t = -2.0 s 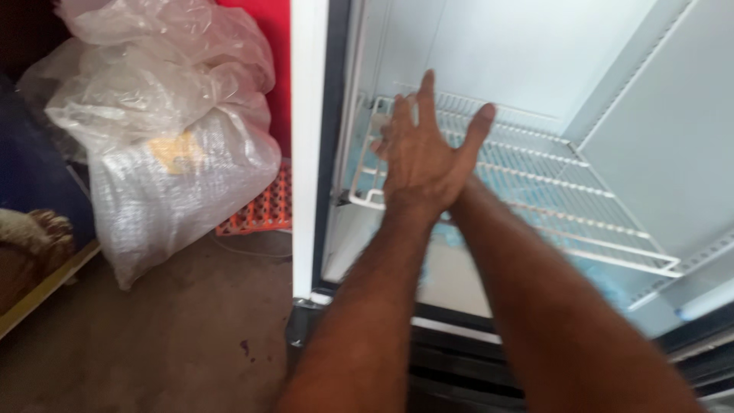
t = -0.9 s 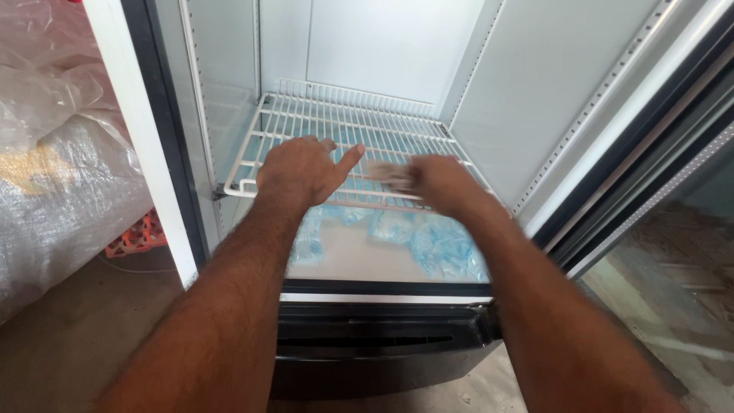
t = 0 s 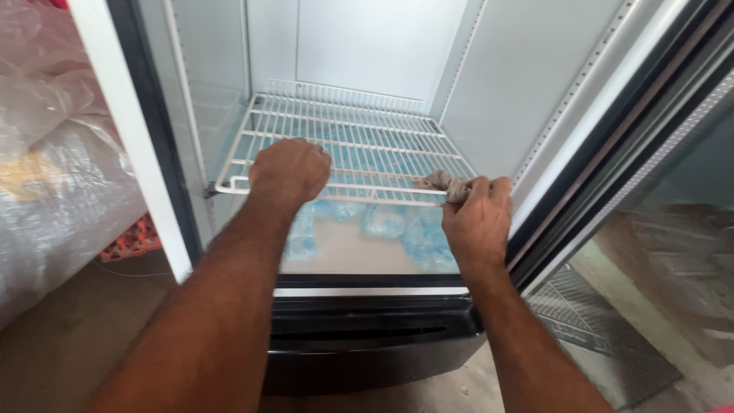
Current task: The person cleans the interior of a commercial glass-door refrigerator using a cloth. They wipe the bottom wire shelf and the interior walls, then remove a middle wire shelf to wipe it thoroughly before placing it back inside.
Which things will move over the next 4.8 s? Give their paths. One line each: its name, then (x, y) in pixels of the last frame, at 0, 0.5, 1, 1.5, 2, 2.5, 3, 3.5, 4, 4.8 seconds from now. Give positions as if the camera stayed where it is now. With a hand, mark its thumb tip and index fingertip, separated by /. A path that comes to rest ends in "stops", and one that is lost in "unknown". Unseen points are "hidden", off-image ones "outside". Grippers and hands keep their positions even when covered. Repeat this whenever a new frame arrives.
beige cleaning cloth: (450, 186) (339, 165) (416, 185) (330, 188) (440, 160) (377, 150) (340, 158) (357, 164) (418, 82) (471, 9)
left hand: (316, 153)/(314, 161) (334, 146)/(316, 153) (330, 143)/(314, 154) (335, 136)/(313, 137) (332, 158)/(311, 143) (311, 162)/(308, 144) (315, 151)/(306, 153) (309, 157)/(303, 150) (323, 134)/(310, 104) outside
right hand: (448, 203)/(467, 185) (329, 195)/(324, 177) (436, 193)/(446, 187) (344, 183)/(332, 188) (387, 182)/(393, 184) (379, 160)/(395, 142) (357, 172)/(339, 165) (369, 174)/(355, 164) (458, 50)/(424, 66) outside

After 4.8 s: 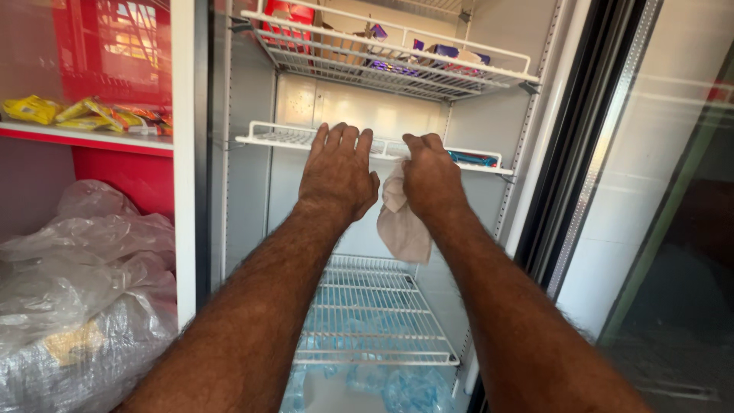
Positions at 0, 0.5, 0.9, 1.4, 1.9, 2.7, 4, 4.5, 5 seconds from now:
beige cleaning cloth: (403, 220) (409, 213) (410, 241) (381, 208) (386, 191) (387, 184) (399, 196) (392, 196) (393, 183)
white wire shelf: (373, 153) (369, 155) (363, 155) (362, 157) (362, 155) (364, 147) (372, 134) (364, 131) (373, 125)
left hand: (370, 178)/(361, 133) (367, 180)/(352, 139) (356, 177)/(352, 138) (327, 125)/(284, 157) (315, 135)/(267, 161) (309, 125)/(264, 156) (312, 123)/(271, 123) (306, 117)/(271, 111) (309, 98)/(285, 101)
right hand: (407, 165)/(406, 140) (439, 148)/(448, 134) (406, 178)/(439, 144) (423, 137)/(409, 157) (431, 139)/(409, 150) (438, 131)/(420, 141) (464, 132)/(442, 138) (459, 139)/(437, 147) (474, 122)/(454, 138)

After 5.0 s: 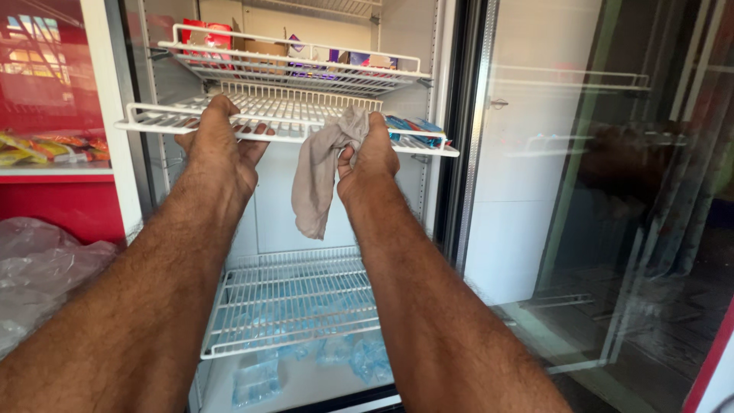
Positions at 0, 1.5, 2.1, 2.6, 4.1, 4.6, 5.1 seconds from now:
beige cleaning cloth: (321, 168) (328, 192) (338, 184) (347, 175) (306, 248) (297, 260) (301, 270)
white wire shelf: (296, 119) (302, 130) (315, 126) (311, 111) (312, 154) (310, 151) (314, 148)
left hand: (235, 101)/(214, 105) (210, 146)/(199, 142) (217, 146)/(214, 142) (234, 110)/(213, 105) (166, 168)/(179, 159) (155, 163)/(165, 155) (158, 165)/(165, 159)
right hand: (377, 110)/(366, 125) (378, 117)/(370, 126) (393, 112)/(387, 119) (413, 102)/(395, 110) (370, 177)/(365, 178) (368, 182)/(357, 188) (373, 189)/(360, 192)

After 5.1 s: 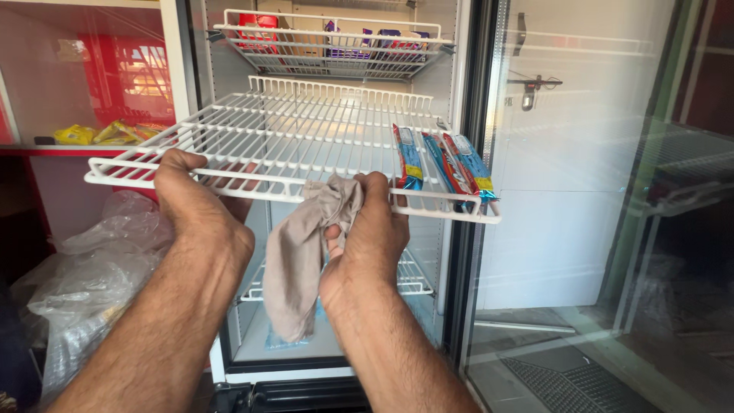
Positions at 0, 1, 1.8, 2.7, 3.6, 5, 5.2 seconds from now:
beige cleaning cloth: (302, 248) (284, 243) (293, 282) (338, 316) (362, 275) (415, 304) (407, 316)
white wire shelf: (321, 141) (317, 131) (307, 170) (326, 221) (310, 230) (312, 238) (310, 238)
left hand: (197, 155)/(206, 152) (183, 110)/(201, 107) (205, 138)/(212, 139) (295, 199)/(264, 184) (282, 213)/(251, 205) (305, 232)/(285, 224) (305, 231)/(297, 223)
right hand: (370, 178)/(361, 181) (378, 174)/(356, 172) (378, 224)/(341, 218) (388, 274)/(349, 271) (384, 235)/(395, 224) (345, 278)/(347, 261) (344, 284)/(343, 267)

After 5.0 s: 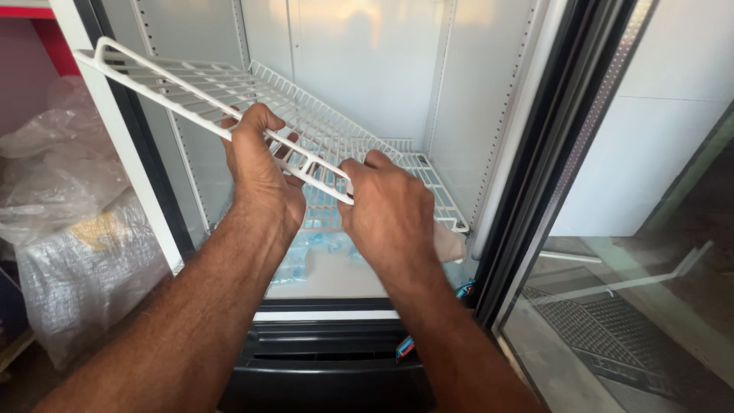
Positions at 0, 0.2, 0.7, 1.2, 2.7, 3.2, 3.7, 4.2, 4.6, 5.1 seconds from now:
beige cleaning cloth: (447, 243) (436, 261) (447, 352) outside hidden hidden outside outside outside outside
white wire shelf: (292, 135) (288, 135) (269, 140) (206, 188) hidden hidden outside outside outside outside
left hand: (279, 124)/(250, 110) (278, 122)/(268, 110) (246, 132)/(219, 60) (139, 151)/(169, 97) unknown
right hand: (345, 200)/(348, 174) (343, 210)/(341, 183) (317, 253)/(329, 217) (282, 339)/(287, 295) unknown

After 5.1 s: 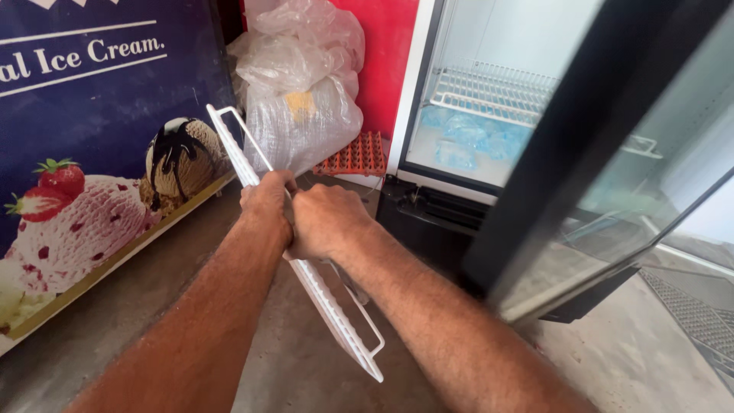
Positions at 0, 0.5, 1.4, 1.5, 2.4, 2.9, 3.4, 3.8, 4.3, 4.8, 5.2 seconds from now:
beige cleaning cloth: (342, 282) (323, 226) (436, 285) (453, 292) (449, 292) (440, 261) (512, 275) (604, 293) outside outside outside
white wire shelf: (296, 243) (316, 238) (371, 260) (389, 265) (425, 306) (443, 320) (460, 294) (576, 339) outside outside outside
left hand: (292, 185)/(282, 190) (315, 183)/(290, 186) (374, 187)/(351, 187) (394, 194)/(375, 190) (437, 224)/(442, 242) (433, 183)/(394, 204) (531, 170)/(507, 183) (695, 154)/(659, 188) outside outside outside
right hand: (293, 255)/(308, 225) (311, 250)/(332, 212) (374, 268)/(386, 242) (391, 271)/(400, 250) (422, 247)/(412, 236) (446, 179)/(416, 190) (549, 140)/(515, 150) outside/(695, 159) outside outside outside

